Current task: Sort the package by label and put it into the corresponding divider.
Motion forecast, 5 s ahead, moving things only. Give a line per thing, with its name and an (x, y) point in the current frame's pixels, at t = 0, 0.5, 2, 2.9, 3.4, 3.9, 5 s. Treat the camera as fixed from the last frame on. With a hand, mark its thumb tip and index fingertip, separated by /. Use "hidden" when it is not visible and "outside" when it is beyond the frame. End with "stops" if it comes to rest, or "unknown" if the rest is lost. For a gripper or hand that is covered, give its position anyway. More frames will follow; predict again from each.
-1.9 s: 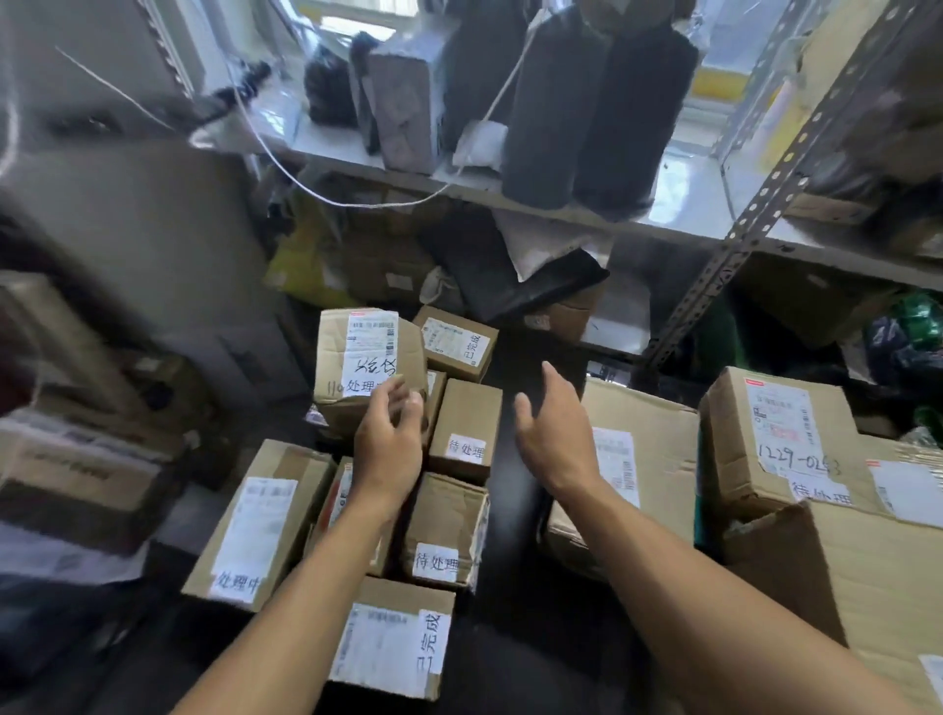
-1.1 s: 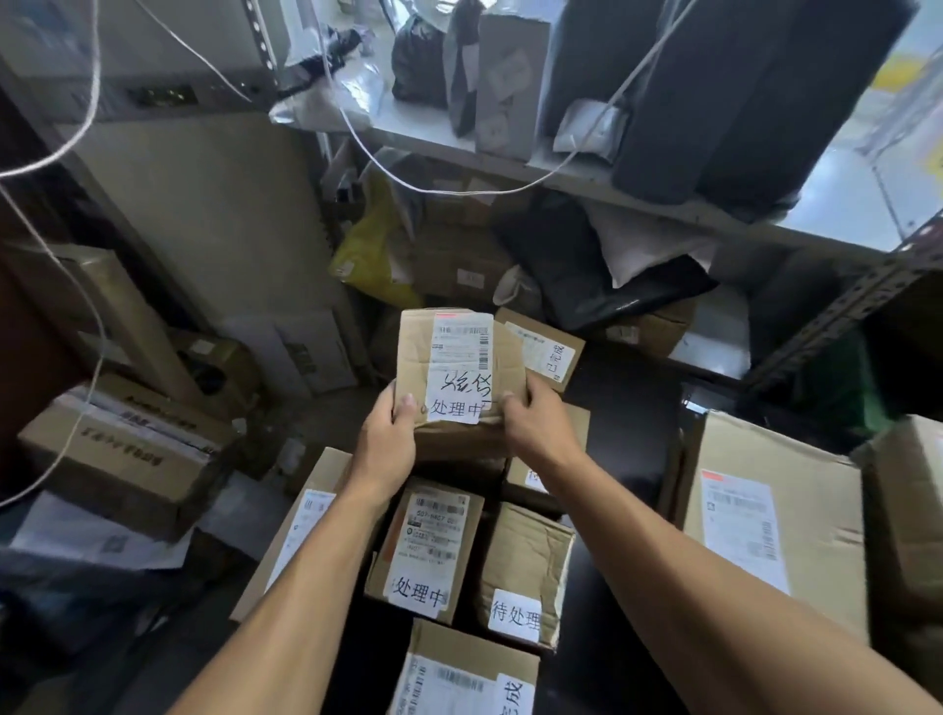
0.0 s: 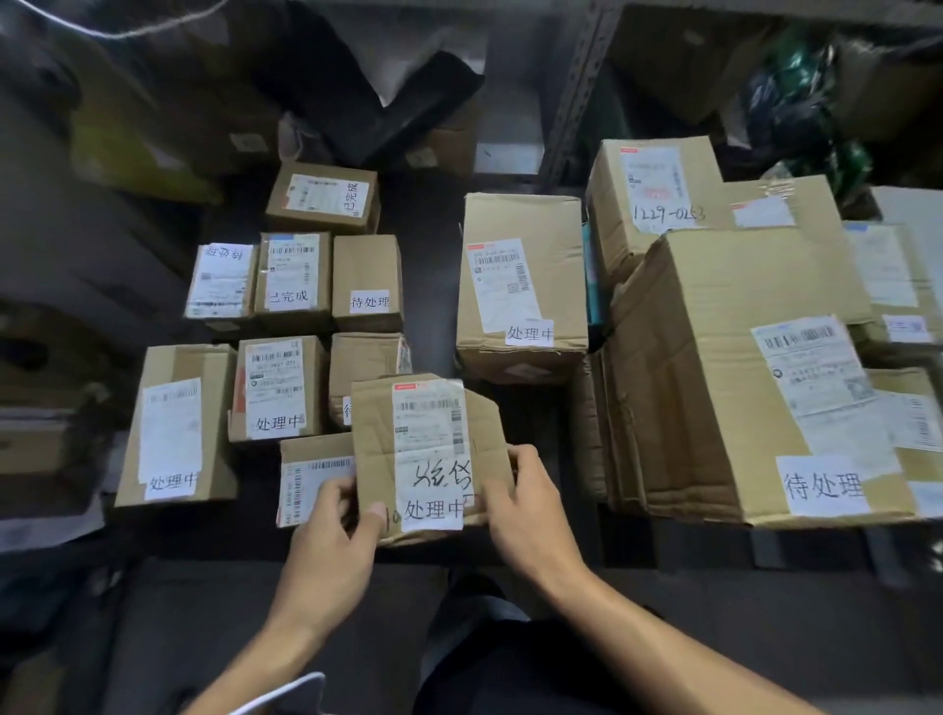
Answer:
dented cardboard box with handwriting, labeled 处理中: (430, 456) (504, 453) (513, 447) stops
flat cardboard box labeled 已完成: (314, 481) (314, 481) (338, 481) (938, 6) outside outside outside
left hand: (379, 504)/(377, 485) (455, 475)/(450, 463) (292, 504)/(290, 485) outside outside outside outside
right hand: (485, 467)/(485, 455) (551, 479)/(556, 477) (368, 482)/(359, 476) outside outside outside outside

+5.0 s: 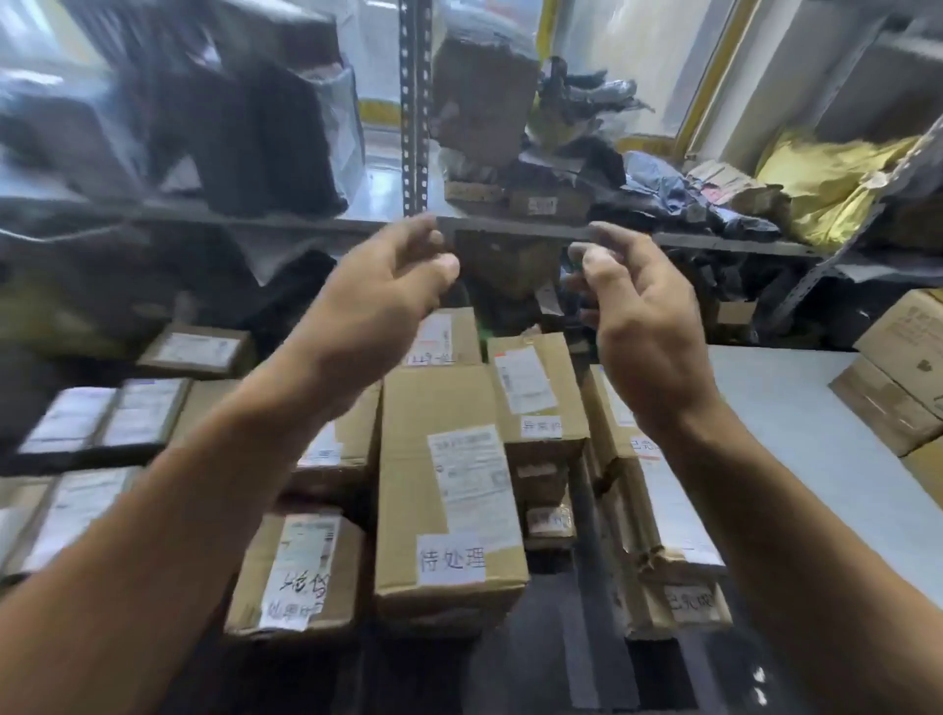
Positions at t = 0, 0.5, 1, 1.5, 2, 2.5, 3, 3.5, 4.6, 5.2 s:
wrinkled cardboard box labeled 待处理: (200, 512) (200, 512) (211, 504) (204, 515) (180, 490) (229, 373) (405, 279) (457, 323) (479, 330) (479, 330)
left hand: (450, 257)/(435, 212) outside (116, 521)/(148, 488) (123, 507)/(133, 491) (86, 495)/(99, 457) (113, 363)/(139, 332) (316, 266)/(339, 234) (418, 299)/(425, 283) outside/(30, 298) outside
right hand: (591, 248)/(582, 224) (83, 305)/(130, 309) (182, 500)/(206, 506) (180, 500)/(175, 525) (146, 497)/(162, 479) (169, 388)/(172, 370) (407, 271)/(393, 286) (488, 308)/(468, 320) (190, 232)/(193, 230) (134, 483)/(133, 498)

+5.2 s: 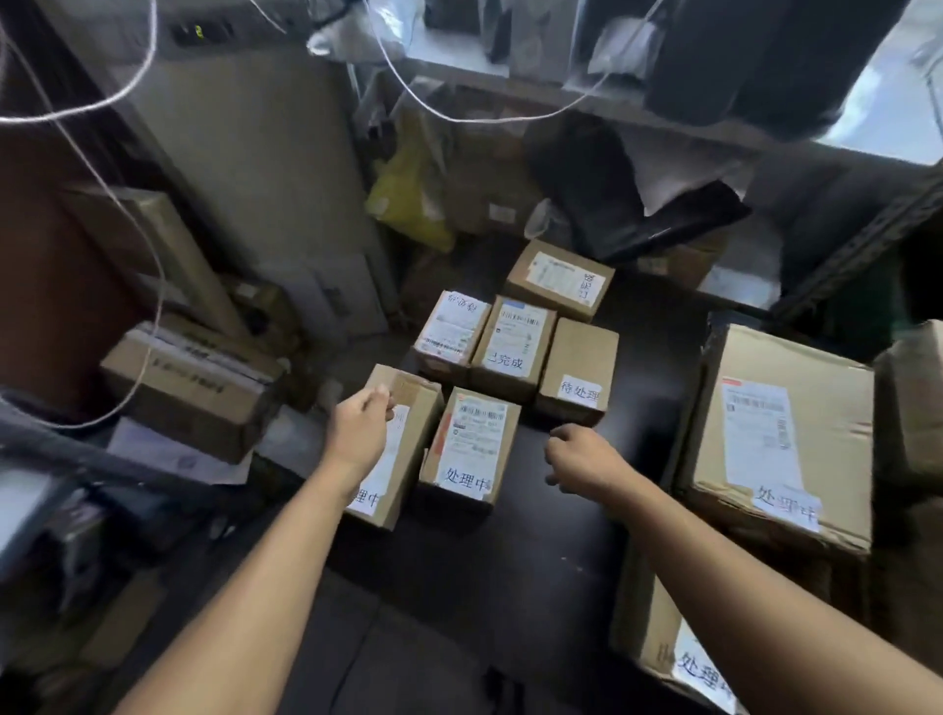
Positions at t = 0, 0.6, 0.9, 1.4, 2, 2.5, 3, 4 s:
cardboard box with orange-marked label, 处理中: (471, 445) (474, 447) (494, 450) (604, 472) (711, 620) (749, 636) (754, 635) (763, 612)
left hand: (380, 386)/(400, 401) (446, 424)/(460, 439) (461, 421)/(477, 424) (574, 460)/(590, 443) (695, 621)/(690, 592) (789, 655)/(749, 608) (704, 603)/(697, 566) (327, 417)/(345, 434)
right hand: (551, 446)/(544, 459) (484, 474)/(478, 473) (513, 480)/(488, 477) (671, 533)/(637, 533) outside/(761, 647) outside/(796, 672) (833, 690)/(870, 631) (404, 470)/(393, 471)

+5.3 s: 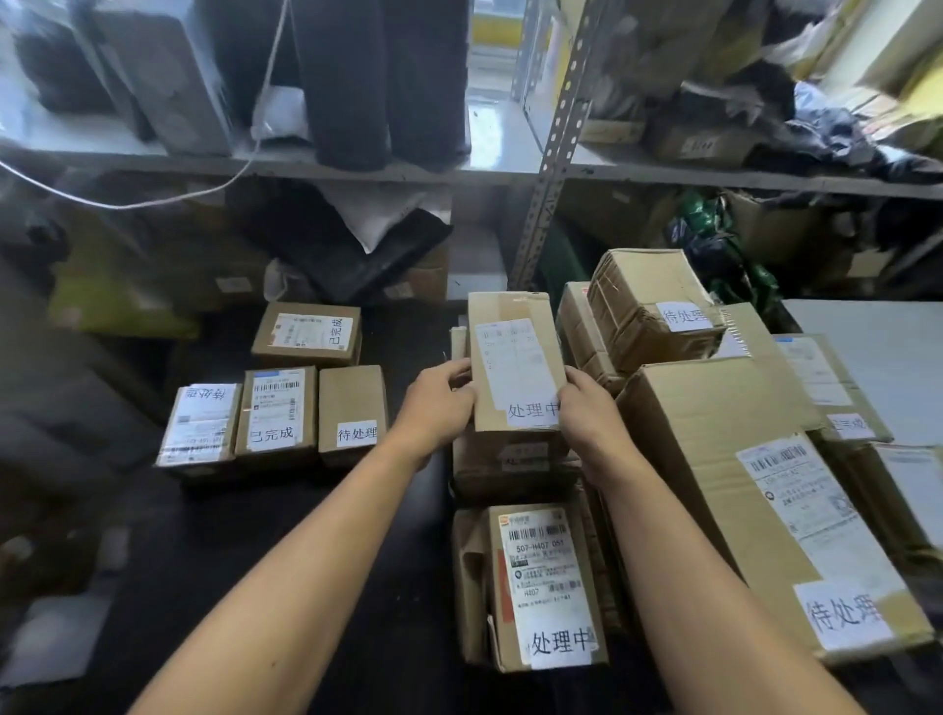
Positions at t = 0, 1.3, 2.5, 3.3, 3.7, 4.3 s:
small plain cardboard box labeled 待处理: (352, 411) (350, 404) (346, 391) (657, 183) (715, 237) (709, 255)
left hand: (476, 388)/(490, 361) (331, 417)/(327, 408) (316, 415)/(318, 385) (652, 179)/(645, 169) (715, 236)/(699, 219) (710, 243)/(673, 231)
right hand: (561, 389)/(537, 368) (366, 425)/(368, 429) (375, 400)/(369, 395) (700, 180)/(683, 211) (753, 240)/(736, 262) (757, 251)/(736, 266)

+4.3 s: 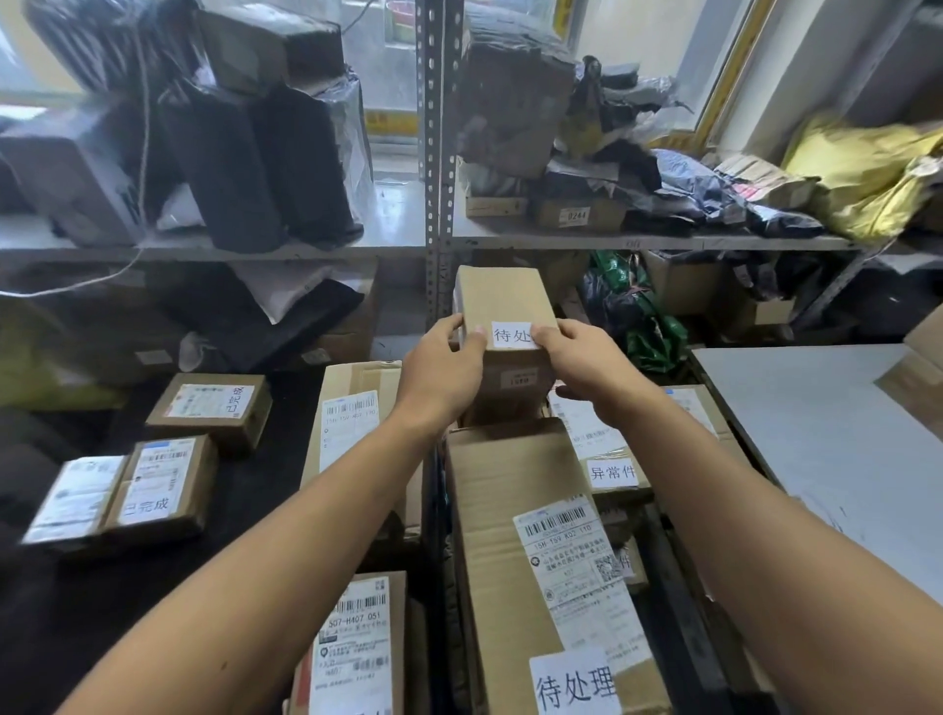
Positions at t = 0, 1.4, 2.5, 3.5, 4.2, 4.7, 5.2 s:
small box with blue-marked label, 已完成: (162, 484) (162, 484) (168, 491) (149, 493) (350, 249) (871, 316) (780, 392)
left hand: (476, 318)/(463, 306) outside (126, 517)/(121, 492) (110, 523)/(117, 492) (219, 244)/(273, 235) (771, 285)/(760, 279) (730, 372)/(714, 383)
right hand: (537, 321)/(528, 334) (104, 416)/(116, 417) (190, 500)/(202, 502) (158, 491)/(194, 483) (409, 219)/(393, 267) (915, 292)/(859, 321) (801, 379)/(785, 395)

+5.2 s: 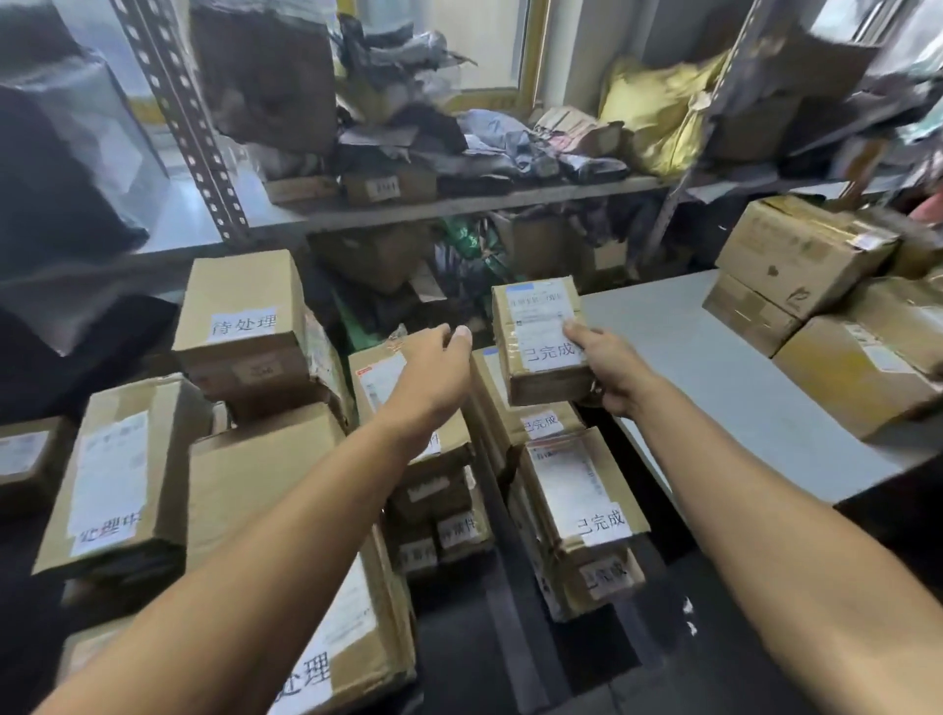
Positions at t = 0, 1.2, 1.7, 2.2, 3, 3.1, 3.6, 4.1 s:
small box with blue-marked label, 已完成: (541, 335) (531, 362) (537, 366) (453, 382) hidden hidden hidden hidden
left hand: (462, 325)/(468, 338) (492, 340)/(492, 343) (480, 340)/(492, 353) (158, 213)/(183, 198) outside outside outside outside
right hand: (560, 319)/(562, 336) (545, 354)/(542, 369) (556, 337)/(570, 339) (287, 158)/(303, 139) outside outside outside outside

